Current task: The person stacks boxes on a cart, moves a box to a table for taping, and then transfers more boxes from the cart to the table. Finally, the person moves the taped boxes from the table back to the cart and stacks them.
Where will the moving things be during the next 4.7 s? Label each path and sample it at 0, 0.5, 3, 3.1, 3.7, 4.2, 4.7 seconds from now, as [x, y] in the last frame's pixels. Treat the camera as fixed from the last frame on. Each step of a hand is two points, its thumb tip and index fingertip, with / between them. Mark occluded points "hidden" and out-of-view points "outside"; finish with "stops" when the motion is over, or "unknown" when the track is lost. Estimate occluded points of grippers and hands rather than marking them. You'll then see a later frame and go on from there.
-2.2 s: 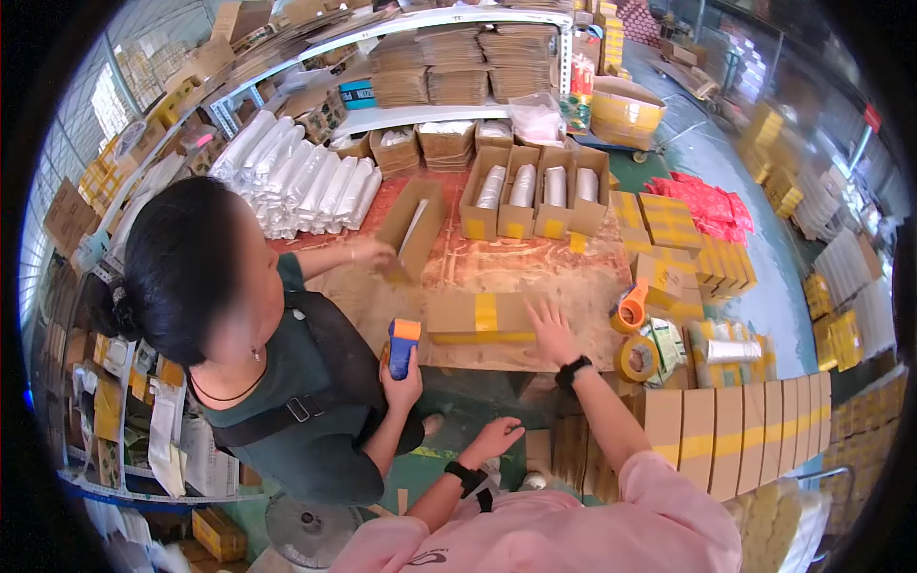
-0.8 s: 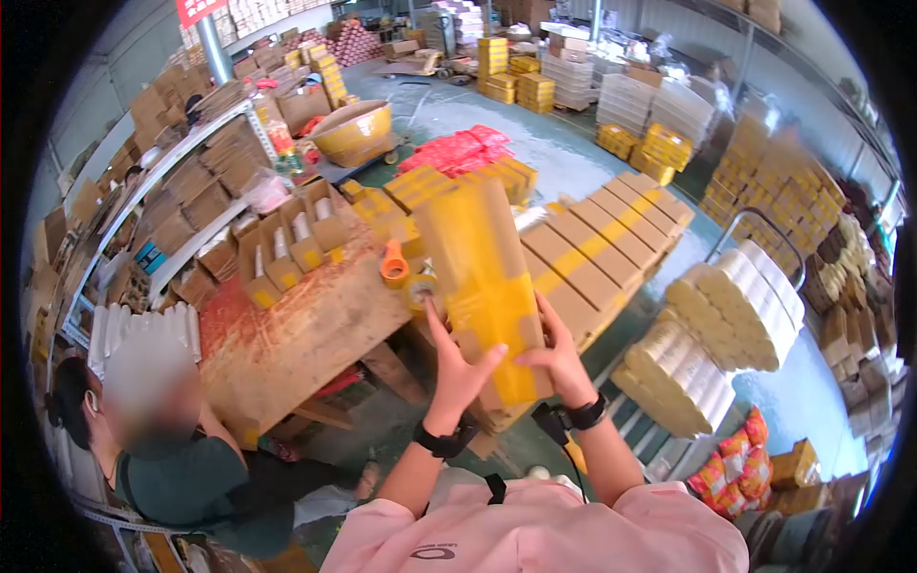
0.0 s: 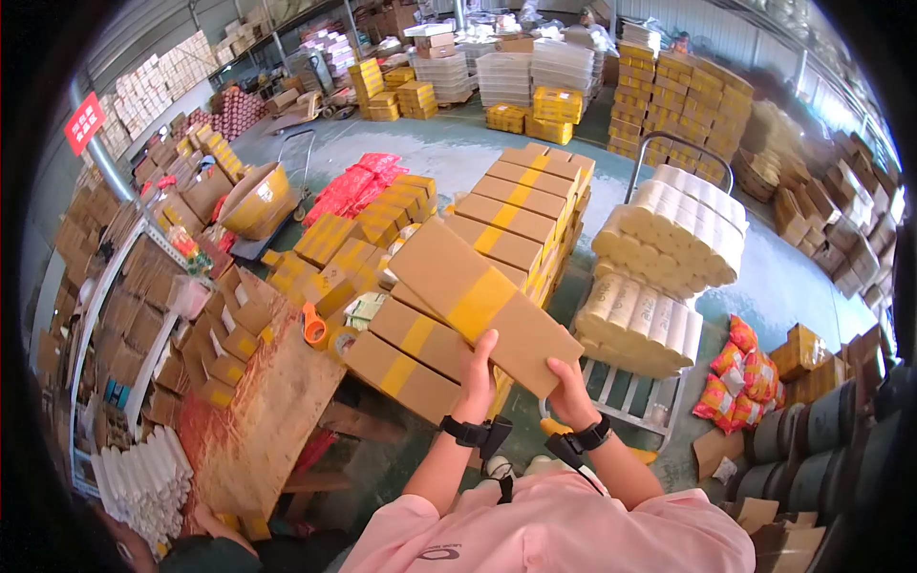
long cardboard box with yellow tape: [484, 304] [589, 204] [541, 145] [537, 142] [541, 152] stops
left hand: [492, 335]/[484, 318] [397, 369]/[371, 364] [386, 344]/[358, 362] [386, 350]/[357, 365] [404, 454]/[395, 457] outside [465, 572]/outside
right hand: [556, 357]/[557, 330] [642, 237]/[631, 239] [563, 158]/[559, 145] [556, 157]/[552, 146] [460, 343]/[450, 334] [456, 485]/[450, 481] [510, 456]/[513, 450]

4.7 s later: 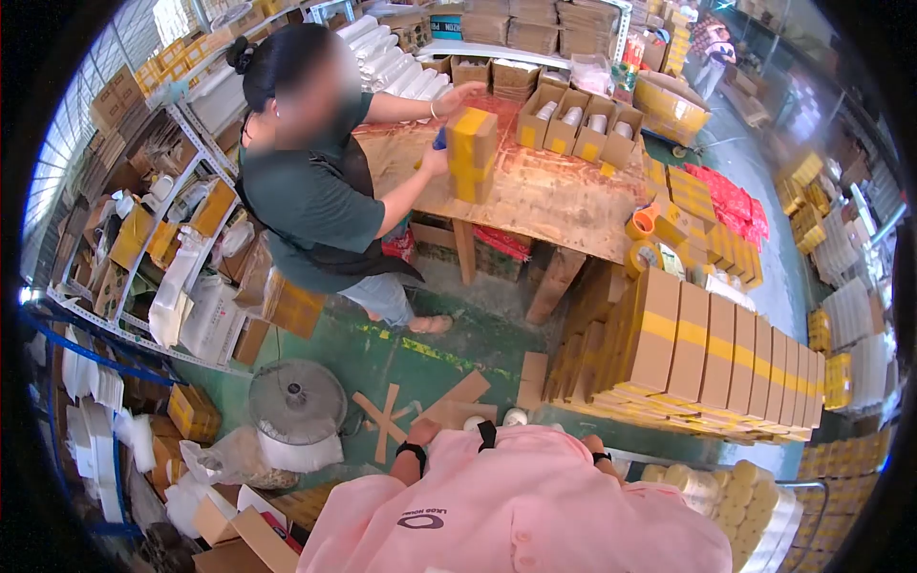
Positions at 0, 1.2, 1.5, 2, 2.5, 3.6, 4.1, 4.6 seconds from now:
long cardboard box with yellow tape: [471, 155] [471, 155] [471, 155] [471, 155] [471, 155] [532, 194] [598, 227] [692, 312]
left hand: [441, 428]/[436, 430] [452, 423]/[446, 429] [466, 395]/[460, 400] [482, 317]/[477, 322] [510, 268]/[503, 270] [545, 186]/[553, 203] [591, 218]/[599, 238] [664, 298]/[682, 312]
right hand: [577, 443]/[580, 445] [580, 418]/[581, 422] [564, 382]/[563, 377] [553, 281]/[554, 272] [607, 258]/[605, 244] [562, 220]/[571, 182] [591, 284]/[595, 248] [676, 400]/[718, 390]

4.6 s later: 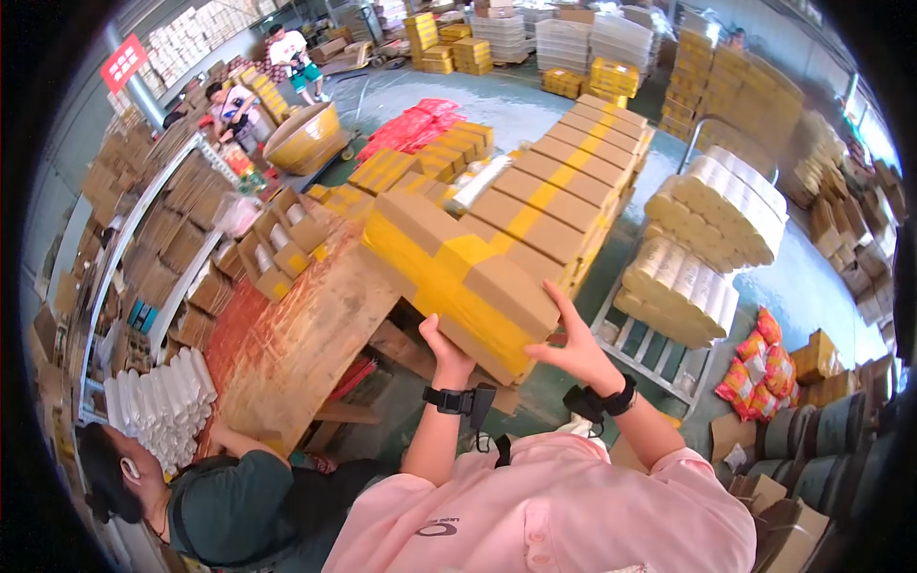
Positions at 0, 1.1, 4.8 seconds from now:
long cardboard box with yellow tape: [458, 282] [652, 206] hidden
left hand: [431, 311]/[456, 287] [598, 248]/[575, 228] unknown
right hand: [532, 350]/[548, 284] [689, 236]/[688, 209] unknown

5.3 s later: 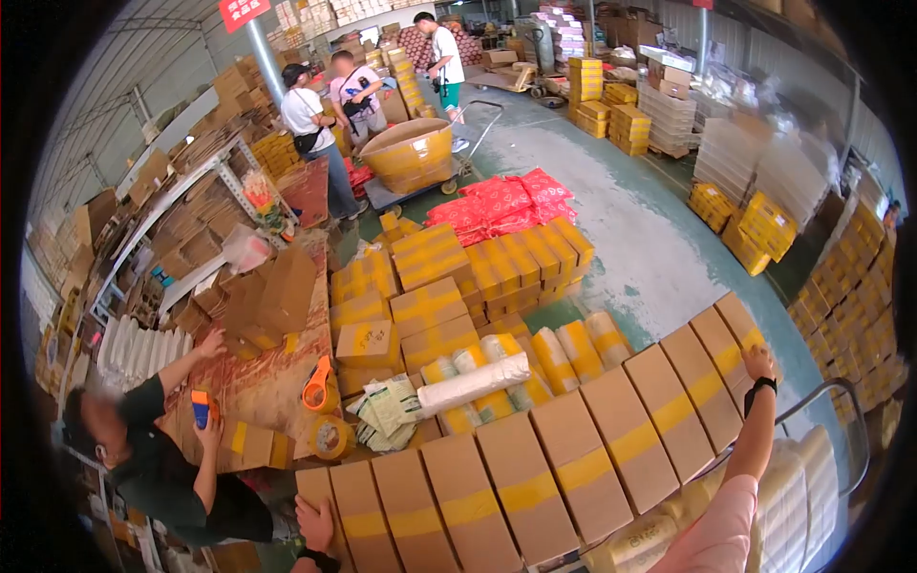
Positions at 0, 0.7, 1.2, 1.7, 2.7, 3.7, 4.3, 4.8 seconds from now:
left hand: [324, 500]/[295, 497] [302, 533]/[297, 513] outside outside outside outside outside outside
right hand: [744, 354]/[754, 348] [654, 543]/[667, 529] outside outside outside outside outside outside

